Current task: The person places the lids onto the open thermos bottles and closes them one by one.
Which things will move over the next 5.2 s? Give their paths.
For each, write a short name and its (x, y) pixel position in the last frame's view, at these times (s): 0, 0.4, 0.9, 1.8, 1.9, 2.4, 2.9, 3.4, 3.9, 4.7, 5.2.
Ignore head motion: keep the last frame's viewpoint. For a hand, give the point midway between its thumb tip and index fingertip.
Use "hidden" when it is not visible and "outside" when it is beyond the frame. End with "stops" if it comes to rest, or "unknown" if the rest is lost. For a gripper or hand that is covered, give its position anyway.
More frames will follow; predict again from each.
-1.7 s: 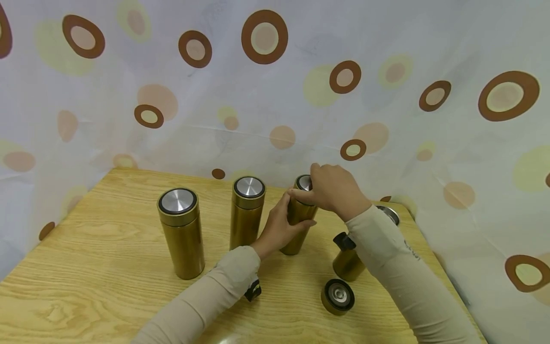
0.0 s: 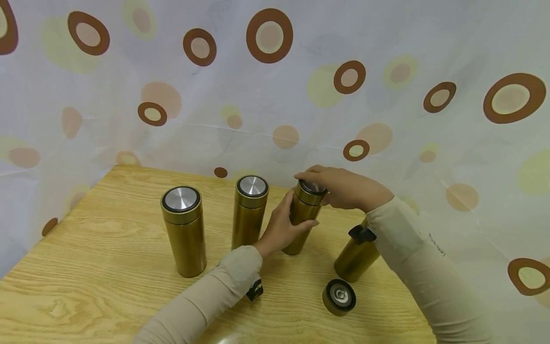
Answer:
gold thermos lid with silver top: (339, 297) (339, 297) (339, 297) (339, 297) (339, 297) (339, 297) (339, 297) (339, 297) (339, 297) (349, 298) (399, 304)
left hand: (315, 202) (315, 202) (315, 200) (315, 200) (315, 200) (315, 201) (314, 201) (314, 202) (315, 202) (314, 203) (336, 211)
right hand: (314, 190) (315, 190) (313, 190) (312, 189) (312, 189) (313, 189) (334, 191) (351, 267) (342, 290) (348, 293) (398, 295)

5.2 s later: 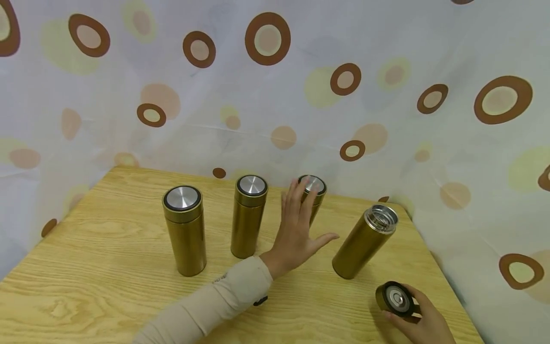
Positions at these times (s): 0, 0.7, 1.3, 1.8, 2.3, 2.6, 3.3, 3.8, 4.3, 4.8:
gold thermos lid with silver top: (394, 299) (414, 299) (415, 298) (413, 297) (413, 295) (418, 288) (437, 259) (427, 230) (398, 209) (390, 210)
left hand: (333, 209) (369, 217) (374, 224) stops
right hand: (393, 291) (413, 290) (415, 288) (414, 288) (413, 286) (419, 280) (437, 252) (435, 227) (397, 205) (384, 207)

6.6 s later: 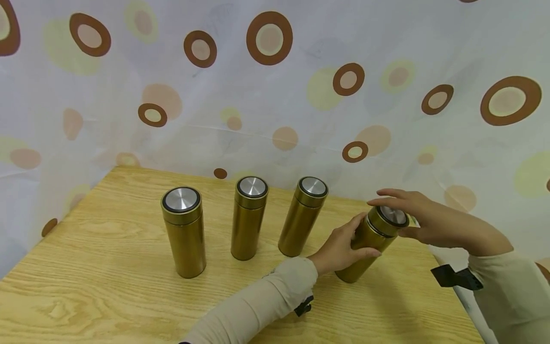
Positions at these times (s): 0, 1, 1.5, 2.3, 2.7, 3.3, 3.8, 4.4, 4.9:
right hand: (386, 217) (383, 213) (381, 211) (381, 208) (379, 207) (380, 208) (378, 211) (380, 209) (386, 215)

